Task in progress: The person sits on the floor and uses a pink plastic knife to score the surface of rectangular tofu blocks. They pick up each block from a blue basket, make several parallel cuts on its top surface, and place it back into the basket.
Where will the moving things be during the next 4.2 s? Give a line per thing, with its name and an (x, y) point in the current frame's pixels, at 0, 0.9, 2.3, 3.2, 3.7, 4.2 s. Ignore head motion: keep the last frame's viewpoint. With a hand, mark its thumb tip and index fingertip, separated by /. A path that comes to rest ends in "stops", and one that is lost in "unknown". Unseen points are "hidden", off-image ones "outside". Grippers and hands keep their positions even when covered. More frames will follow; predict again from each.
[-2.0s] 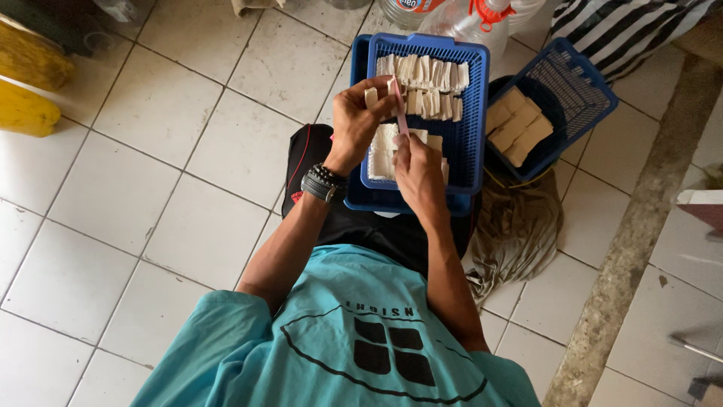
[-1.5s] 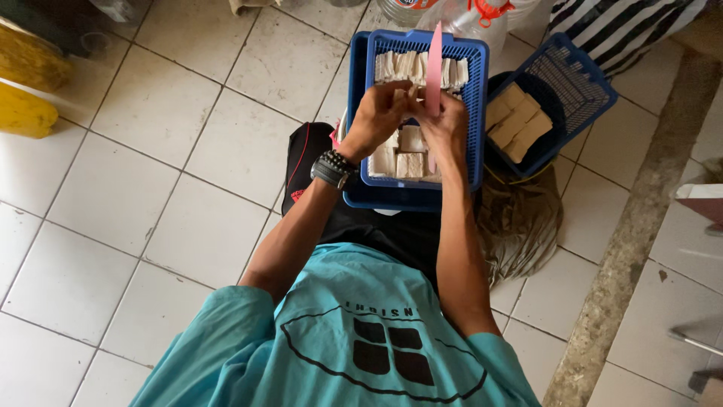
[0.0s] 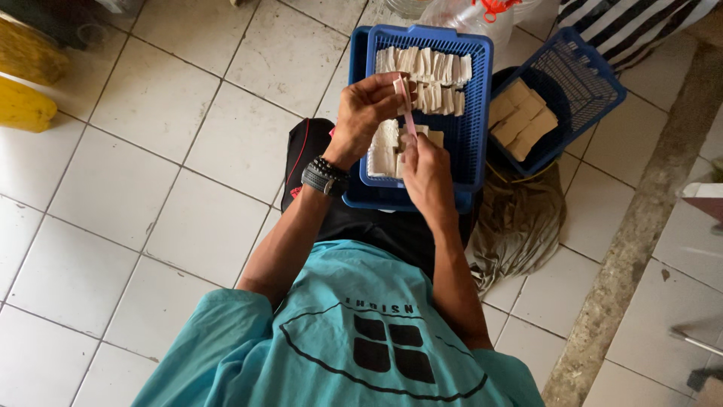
pink plastic knife: (409, 116) (447, 76) (470, 111) (413, 122) (403, 121) (402, 125)
white tofu block: (387, 132) (387, 132) (394, 135) (378, 94) (385, 100) (388, 104)
left hand: (399, 98)/(403, 78) (402, 106)/(402, 103) (394, 146)/(398, 122) (381, 93)/(386, 84) (391, 100)/(399, 75) (395, 105)/(405, 84)
right hand: (409, 141)/(405, 138) (431, 97)/(439, 103) (448, 126)/(454, 118) (411, 149)/(409, 148) (402, 149)/(401, 142) (401, 147)/(403, 143)

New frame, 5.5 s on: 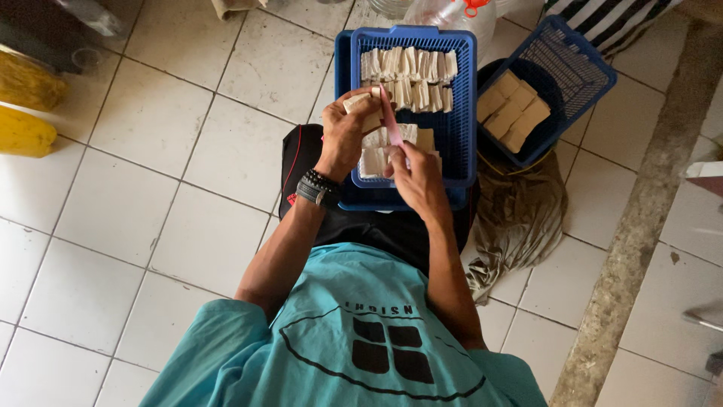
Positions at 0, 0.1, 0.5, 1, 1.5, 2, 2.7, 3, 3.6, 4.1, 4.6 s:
pink plastic knife: (391, 124) (409, 116) (425, 81) (407, 89) (385, 111) (387, 116) (386, 115) (429, 83) (429, 73) (392, 110) (392, 112)
white tofu block: (363, 109) (367, 107) (394, 97) (360, 94) (365, 92) (360, 97) (359, 96) (388, 97) (377, 94) stops
left hand: (374, 101)/(378, 92) (379, 101)/(383, 92) (403, 90)/(400, 75) (361, 85)/(371, 79) (370, 88)/(377, 73) (375, 93)/(378, 80) (374, 90)/(377, 79) (396, 96)/(399, 83) (380, 83)/(382, 81) (376, 88)/(383, 69) (381, 91)/(387, 76)
right hand: (394, 149)/(387, 153) (407, 141)/(398, 141) (407, 93)/(408, 101) (407, 119)/(404, 121) (391, 137)/(391, 141) (388, 137)/(374, 146) (390, 142)/(382, 143) (423, 105)/(419, 102) (411, 97)/(418, 99) (396, 134)/(395, 139) (394, 135)/(393, 135)

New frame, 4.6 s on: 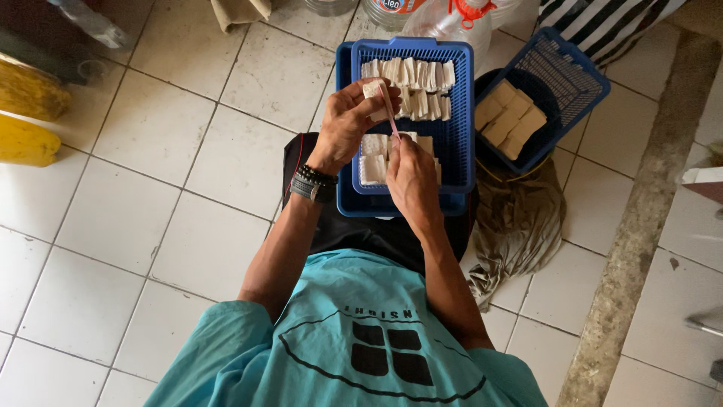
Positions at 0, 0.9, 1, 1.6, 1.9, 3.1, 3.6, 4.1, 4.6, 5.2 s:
pink plastic knife: (392, 118) (393, 115) (394, 117) (439, 89) (438, 84) (396, 114) (412, 105) (412, 106) (439, 78) (422, 93)
white tofu block: (374, 96) (363, 102) (364, 102) (395, 99) (383, 100) (380, 102) (376, 96) (378, 96) (406, 89) (381, 96)
left hand: (381, 97)/(387, 83) (384, 98)/(387, 86) (384, 98)/(387, 85) (401, 97)/(401, 85) (382, 97)/(386, 78) (383, 96)/(398, 78) (391, 97)/(392, 77) (385, 94)/(392, 78) (411, 90)/(410, 65) (383, 90)/(385, 79)
right hand: (394, 140)/(394, 140) (397, 138)/(396, 143) (391, 143)/(385, 147) (414, 106)/(421, 113) (422, 107)/(431, 111) (396, 140)/(385, 144) (410, 134)/(404, 133) (410, 131)/(402, 133) (419, 95)/(418, 98) (422, 124)/(416, 124)

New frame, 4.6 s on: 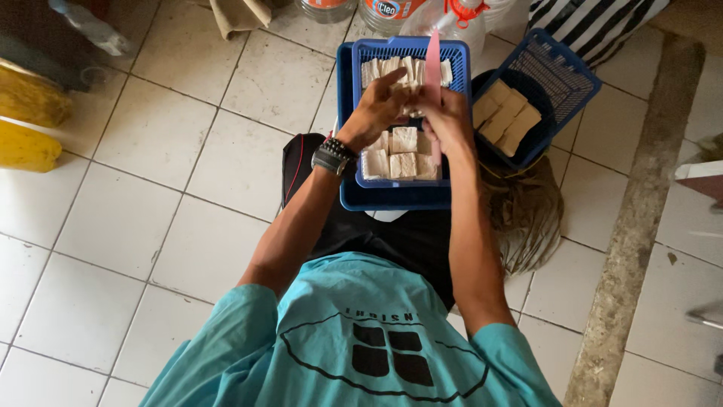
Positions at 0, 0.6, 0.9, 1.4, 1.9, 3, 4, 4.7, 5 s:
pink plastic knife: (433, 81) (416, 96) (396, 116) (395, 111) (391, 112) (449, 79) (465, 110) (397, 120) (394, 121)
white tofu block: (401, 93) (376, 100) (378, 92) (380, 93) (384, 93) hidden hidden hidden hidden
white tofu block: hidden hidden hidden hidden hidden (397, 135) (390, 105) (375, 96) (375, 101)
left hand: (405, 93)/(404, 69) (378, 94)/(380, 83) (383, 95)/(381, 75) (382, 93)/(387, 75) (381, 91)/(390, 77) (408, 131)/(403, 129) (382, 103)/(385, 94) (382, 98)/(390, 76) (382, 101)/(391, 82)
right hand: (413, 99)/(413, 102) (417, 127)/(411, 127) (402, 139)/(398, 142) (399, 139)/(389, 138) (392, 142)/(384, 146) (433, 99)/(442, 101) (439, 134)/(442, 122) (399, 140)/(398, 141) (396, 142)/(397, 137)

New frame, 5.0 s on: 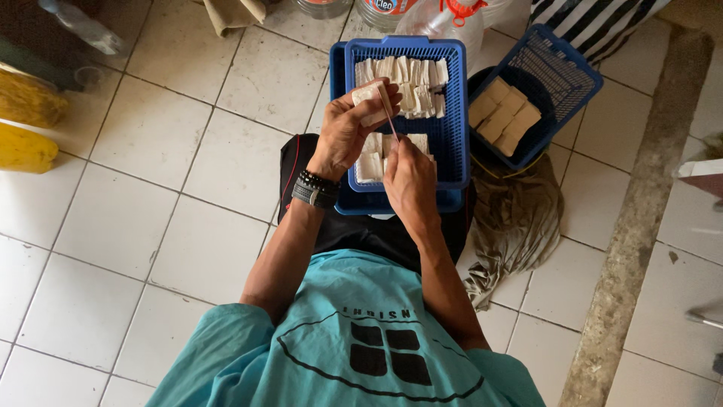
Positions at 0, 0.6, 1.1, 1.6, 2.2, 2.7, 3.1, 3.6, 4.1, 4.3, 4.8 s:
pink plastic knife: (391, 122) (398, 115) (386, 120) (404, 96) (380, 76) (371, 106) (375, 113) (381, 106) (399, 98) (404, 82) (401, 82)
white tofu block: (371, 103) (363, 108) (354, 103) (357, 107) (338, 86) (352, 91) (358, 95) (352, 99) (356, 102) (373, 102) (353, 100)
left hand: (378, 102)/(387, 83) (380, 107)/(380, 87) (369, 99)/(369, 85) (368, 101)/(372, 88) (344, 78)/(343, 76) (355, 90)/(363, 72) (364, 94)/(373, 75) (362, 91)/(363, 78) (367, 96)/(371, 85) (378, 99)/(380, 84) (352, 87)/(358, 83)
right hand: (393, 143)/(394, 138) (396, 143)/(385, 146) (391, 144)/(389, 149) (400, 120)/(399, 122) (364, 99)/(374, 107) (379, 132)/(377, 136) (377, 132)/(379, 138) (384, 130)/(378, 131) (394, 119)/(387, 123) (384, 100)/(392, 114) (386, 105)/(395, 107)

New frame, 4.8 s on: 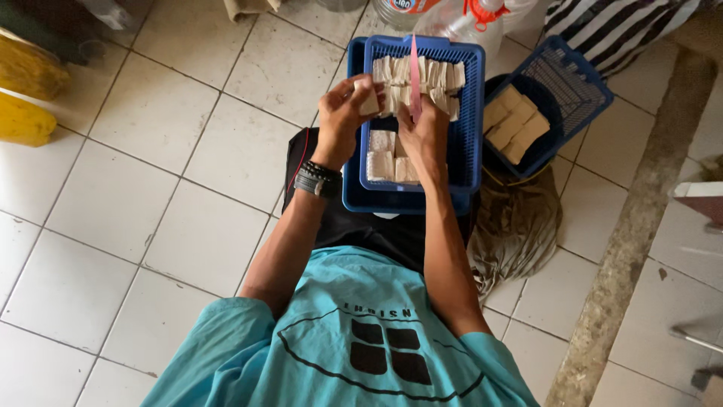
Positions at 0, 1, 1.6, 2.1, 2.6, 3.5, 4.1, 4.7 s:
pink plastic knife: (415, 83) (388, 112) (391, 112) (416, 103) (421, 69) (396, 112) stops
white tofu block: (366, 96) (378, 94) (362, 97) (372, 99) (372, 95) (384, 86) (390, 92) (369, 90)
left hand: (366, 83)/(371, 80) (377, 93)/(389, 77) (377, 95)/(378, 82) (382, 100)/(388, 88) (375, 89)/(380, 81) (384, 90)/(390, 66) (390, 93)/(399, 71) (378, 95)/(378, 78)
right hand: (398, 104)/(407, 107) (386, 133)/(381, 132) (395, 135)/(395, 145) (412, 131)/(407, 132) (404, 97)/(412, 94) (399, 134)/(401, 145) (396, 133)/(397, 139) (397, 136)/(393, 144)

